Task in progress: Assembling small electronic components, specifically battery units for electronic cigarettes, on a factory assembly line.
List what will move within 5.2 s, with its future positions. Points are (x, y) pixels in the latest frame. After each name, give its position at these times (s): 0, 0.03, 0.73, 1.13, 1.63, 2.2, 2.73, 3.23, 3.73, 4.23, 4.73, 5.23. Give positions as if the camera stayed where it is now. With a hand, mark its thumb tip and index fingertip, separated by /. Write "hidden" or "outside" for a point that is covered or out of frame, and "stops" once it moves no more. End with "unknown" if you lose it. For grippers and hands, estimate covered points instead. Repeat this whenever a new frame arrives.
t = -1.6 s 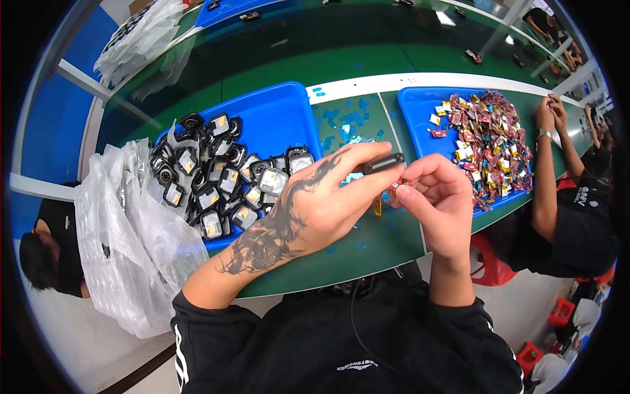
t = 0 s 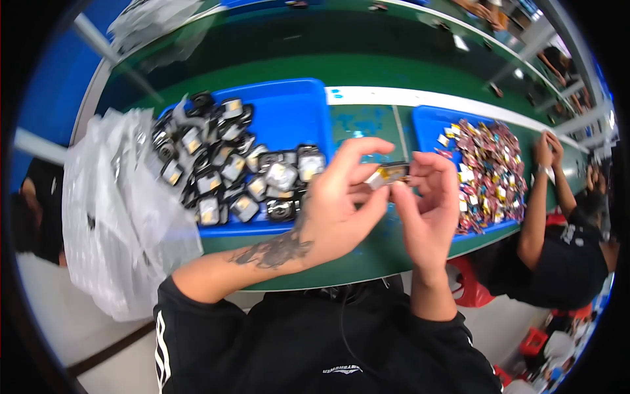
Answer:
black plastic casing: (396, 171) (397, 169) (428, 63) stops
red circuit board with battery: (386, 177) (387, 174) (425, 58) stops
black plastic casing: hidden hidden hidden (336, 113) (351, 133) (392, 173) (379, 162) (381, 162) (388, 184) (371, 152) (391, 154) (400, 158)
red circuit board with battery: hidden hidden hidden hidden (448, 160) (431, 166) (406, 194) (408, 198) (410, 198) (405, 189) (396, 193) (398, 192)
left hand: (383, 186)/(385, 146) (385, 186)/(387, 143) (292, 171)/(289, 158) (340, 111)/(345, 104) (356, 128)/(358, 113) (391, 187)/(418, 176) (392, 198)/(396, 183) (400, 205)/(401, 193) (391, 201)/(401, 192) (392, 180)/(398, 168) (388, 170)/(396, 124) (390, 178)/(405, 140)
right hand: (393, 185)/(416, 156) (396, 184)/(417, 154) (397, 60)/(408, 56) (455, 138)/(458, 137) (450, 164)/(455, 156) (444, 157)/(437, 165) (413, 183)/(414, 175) (419, 194)/(417, 195) (399, 169)/(395, 178) (412, 176)/(411, 163) (402, 174)/(400, 154) (402, 173)/(406, 165)

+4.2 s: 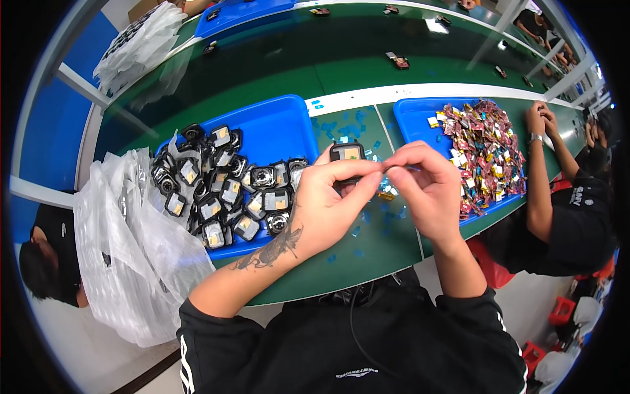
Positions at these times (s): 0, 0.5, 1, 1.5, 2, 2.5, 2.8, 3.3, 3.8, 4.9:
black plastic casing: (348, 157) (366, 155) (376, 157) (379, 159) (373, 149) (380, 167) (377, 181) (385, 170) (382, 174) (382, 69)
red circuit board with battery: (387, 186) (378, 192) (381, 190) (375, 191) (381, 178) (392, 197) (386, 188) (386, 183) (375, 179) (377, 66)
left hand: (373, 180)/(378, 167) (365, 171)/(367, 125) (369, 178)/(379, 138) (366, 181)/(381, 145) (359, 158)/(370, 126) (372, 194)/(392, 174) (378, 201)/(385, 190) (384, 196)/(393, 164) (377, 192)/(379, 145) (317, 166)/(329, 153)
right hand: (392, 172)/(389, 160) (382, 172)/(375, 153) (382, 172)/(383, 163) (382, 172)/(391, 170) (401, 185)/(409, 158) (403, 197)/(405, 184) (405, 194)/(408, 186) (396, 184)/(413, 172) (380, 188)/(401, 150) (343, 143)/(335, 149)

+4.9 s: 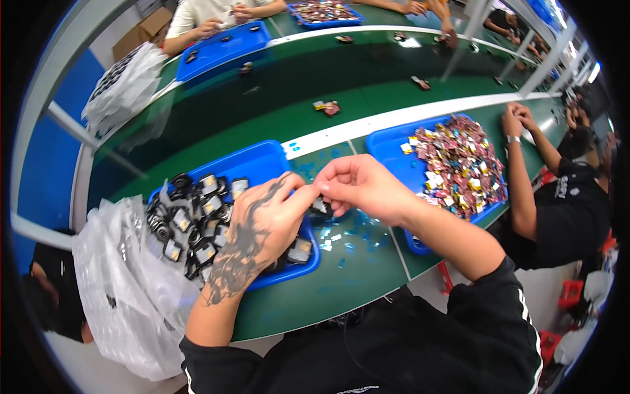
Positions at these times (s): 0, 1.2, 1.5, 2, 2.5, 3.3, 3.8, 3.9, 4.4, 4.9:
black plastic casing: (320, 206) (319, 206) (339, 200) (345, 216) (346, 218) (346, 233) (310, 203) (319, 206) (339, 194) (355, 195)
red circuit board with battery: hidden (419, 152) (379, 225) (376, 244) (375, 246) (371, 236) (350, 212) (357, 218) (350, 230) (357, 228)
left hand: (299, 208)/(308, 195) (336, 206)/(344, 190) (369, 239)/(371, 212) (364, 246)/(364, 238) (367, 248)/(364, 241) (350, 237)/(356, 231) (341, 213)/(337, 208) (345, 218)/(343, 211) (339, 214)/(337, 169) (347, 219)/(347, 179)
right hand: (321, 184)/(315, 189) (425, 159)/(424, 154) (404, 204)/(399, 202) (387, 231)/(384, 230) (384, 224)/(380, 233) (373, 212)/(371, 227) (384, 191)/(380, 185) (376, 201)/(370, 189) (356, 217)/(353, 206) (359, 204)/(361, 195)

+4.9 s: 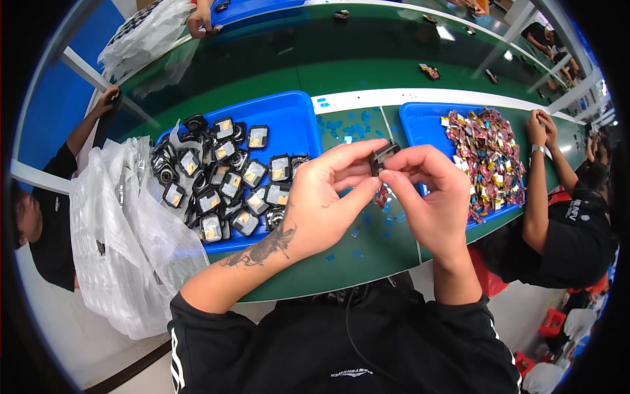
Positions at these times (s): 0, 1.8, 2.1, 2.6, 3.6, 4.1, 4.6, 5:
black plastic casing: (385, 158) (390, 173) (389, 203) (388, 194) (381, 180) (346, 70) (408, 72) (408, 72)
red circuit board with battery: (382, 194) (400, 196) (397, 195) (397, 185) (385, 175) (336, 65) (404, 68) (404, 68)
black plastic casing: hidden hidden hidden hidden hidden hidden (293, 130) (351, 152)
left hand: (373, 182)/(378, 140) (375, 193)/(399, 179) (390, 210)/(393, 204) (389, 204)/(393, 194) (382, 199)/(380, 143) (284, 171)/(291, 150) (289, 134)/(292, 125) (353, 148)/(347, 145)
right hand: (388, 168)/(392, 158) (403, 202)/(413, 190) (415, 204)/(416, 195) (398, 204)/(412, 172) (389, 190)/(415, 151) (357, 76)/(368, 62) (426, 54)/(426, 58) (456, 127)/(457, 121)

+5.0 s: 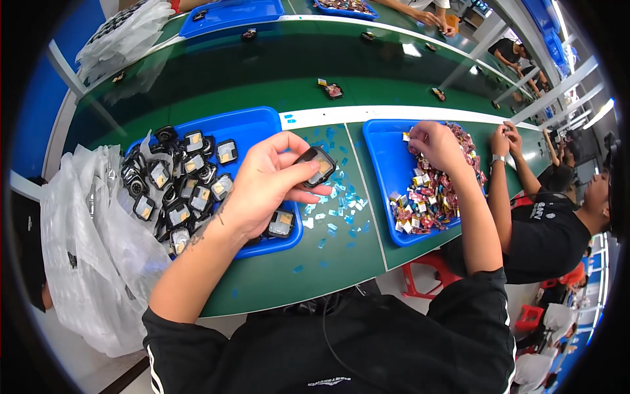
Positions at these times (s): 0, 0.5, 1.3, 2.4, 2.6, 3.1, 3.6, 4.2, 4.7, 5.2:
black plastic casing: (315, 166) (316, 169) (324, 167) (318, 179) (310, 173) (308, 159) (307, 166) (305, 167) (320, 161) (335, 165)
red circuit board with battery: hidden (413, 137) (357, 203) (349, 196) (347, 188) (359, 175) (347, 182) (343, 178) (333, 183) (338, 194)
left hand: (318, 163)/(312, 160) (319, 165)/(314, 155) (342, 212)/(347, 191) (337, 206)/(334, 193) (341, 197)/(338, 189) (338, 187)/(341, 163) (336, 189)/(334, 176) (336, 187)/(332, 180) (319, 173)/(324, 131) (331, 186)/(336, 150)
right hand: (415, 141)/(416, 136) (419, 154)/(419, 150) (364, 206)/(363, 198) (340, 180)/(338, 180) (358, 181)/(356, 173) (366, 176)/(361, 170) (356, 174)/(349, 162) (355, 183)/(353, 171) (345, 186)/(339, 169) (340, 180)/(341, 170)

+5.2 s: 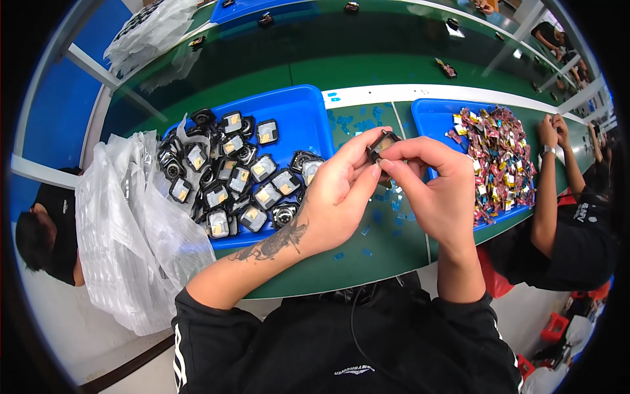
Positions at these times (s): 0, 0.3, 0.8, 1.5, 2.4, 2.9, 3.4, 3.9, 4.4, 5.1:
black plastic casing: (384, 147) (393, 151) (413, 164) (399, 156) (403, 176) (409, 179) (379, 85) (397, 68) stops
red circuit board with battery: (386, 179) (393, 183) (409, 195) (410, 191) (411, 190) (408, 194) (382, 88) (392, 64) stops
black plastic casing: hidden hidden hidden hidden hidden hidden hidden hidden (329, 127) (383, 161)
red circuit board with battery: hidden hidden hidden hidden hidden hidden hidden hidden (456, 138) (411, 199)
left hand: (379, 170)/(385, 131) (377, 171)/(389, 135) (381, 179)/(399, 145) (379, 187)/(411, 169) (389, 199)/(408, 162) (388, 197)/(414, 158) (295, 136)/(292, 115) (284, 144)/(279, 128) (331, 116)/(326, 111) (407, 207)/(405, 188)
right hand: (390, 164)/(391, 153) (392, 166)/(394, 158) (401, 172)/(421, 164) (417, 189)/(419, 177) (415, 186)/(433, 158) (403, 187)/(429, 151) (394, 96)/(397, 71) (406, 62)/(413, 58) (462, 147)/(468, 145) (422, 188)/(423, 179)

